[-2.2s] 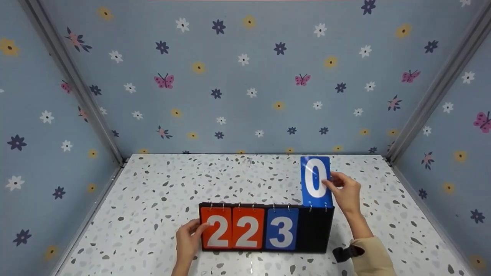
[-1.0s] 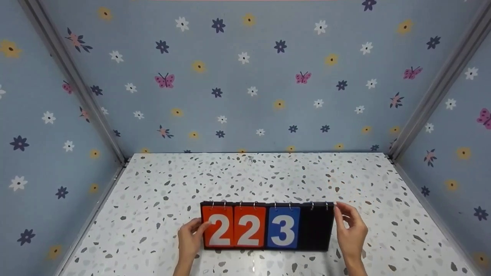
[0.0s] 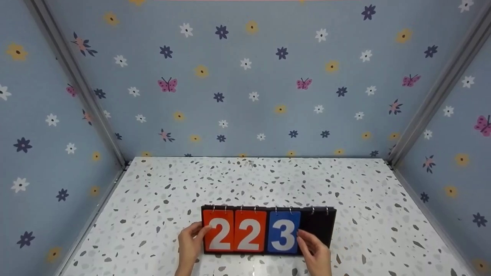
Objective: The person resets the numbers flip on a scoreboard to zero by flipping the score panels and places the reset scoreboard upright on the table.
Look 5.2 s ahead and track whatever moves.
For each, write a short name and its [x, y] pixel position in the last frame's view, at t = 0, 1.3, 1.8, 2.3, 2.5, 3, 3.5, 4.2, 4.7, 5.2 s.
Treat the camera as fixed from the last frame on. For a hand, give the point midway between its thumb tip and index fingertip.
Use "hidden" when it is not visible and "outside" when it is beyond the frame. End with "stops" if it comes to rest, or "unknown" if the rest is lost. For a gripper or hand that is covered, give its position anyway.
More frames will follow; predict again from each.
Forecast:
blue score card 3: [283, 232] [281, 234] [285, 238] [288, 242] [290, 239] [287, 209] [288, 186] [284, 184] hidden hidden
right hand: [293, 229] [287, 233] [290, 234] [292, 233] [296, 229] [298, 207] [293, 183] [289, 179] [303, 188] unknown

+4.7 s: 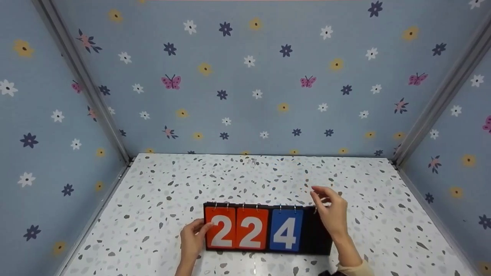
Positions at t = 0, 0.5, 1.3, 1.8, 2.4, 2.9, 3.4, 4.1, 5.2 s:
blue score card 4: [285, 231] [285, 231] [283, 230] [284, 233] [290, 238] [293, 235] [290, 206] [289, 182] hidden

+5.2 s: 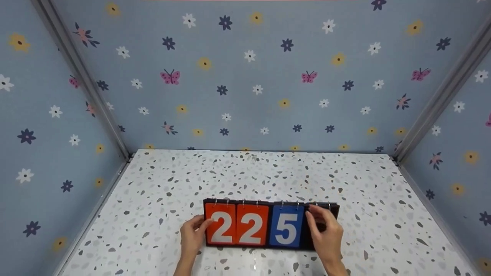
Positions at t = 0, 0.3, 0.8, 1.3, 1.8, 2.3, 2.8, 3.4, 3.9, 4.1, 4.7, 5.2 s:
blue score card 5: [286, 226] [286, 226] [285, 226] [284, 230] [290, 235] [293, 235] [290, 204] [290, 180] [288, 179] [288, 199] hidden hidden
right hand: [303, 205] [299, 218] [291, 227] [290, 230] [297, 226] [301, 227] [301, 200] [294, 175] [295, 170] [297, 174] [303, 206] [294, 222]

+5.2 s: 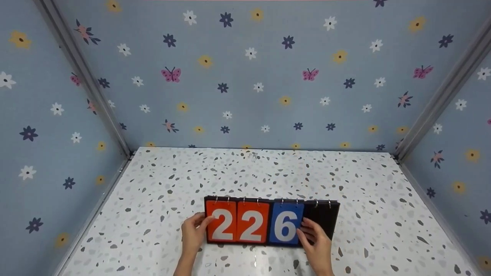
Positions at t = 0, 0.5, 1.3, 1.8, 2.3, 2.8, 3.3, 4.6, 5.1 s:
blue score card 6: [286, 224] [285, 227] [289, 232] [289, 230] [294, 196] [290, 175] [288, 176] hidden hidden
right hand: [294, 220] [291, 222] [298, 220] [297, 221] [300, 196] [296, 175] [293, 172] [302, 213] [295, 221]

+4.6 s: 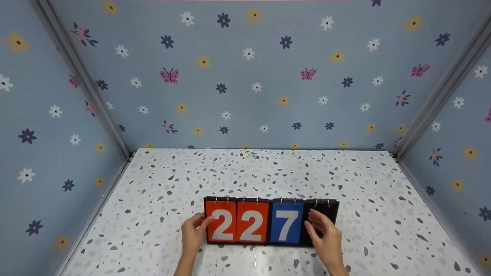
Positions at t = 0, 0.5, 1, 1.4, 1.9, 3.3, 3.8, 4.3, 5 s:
blue score card 7: [286, 223] [286, 223] [284, 226] [286, 230] [290, 232] [290, 176] [286, 176] hidden hidden
right hand: [302, 212] [295, 221] [290, 223] [292, 223] [297, 220] [296, 176] [292, 173] [297, 176] [300, 210]

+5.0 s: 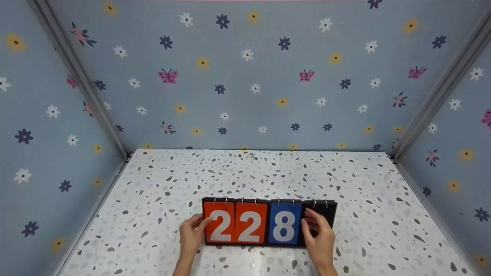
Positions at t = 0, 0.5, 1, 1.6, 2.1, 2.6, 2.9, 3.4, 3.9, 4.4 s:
blue score card 8: [285, 224] [283, 224] [282, 228] [288, 234] [292, 227] [294, 191] [290, 179] [286, 176] [284, 184] hidden
right hand: [299, 211] [290, 222] [288, 226] [294, 221] [299, 217] [300, 192] [295, 178] [291, 171] [295, 173] [308, 196]

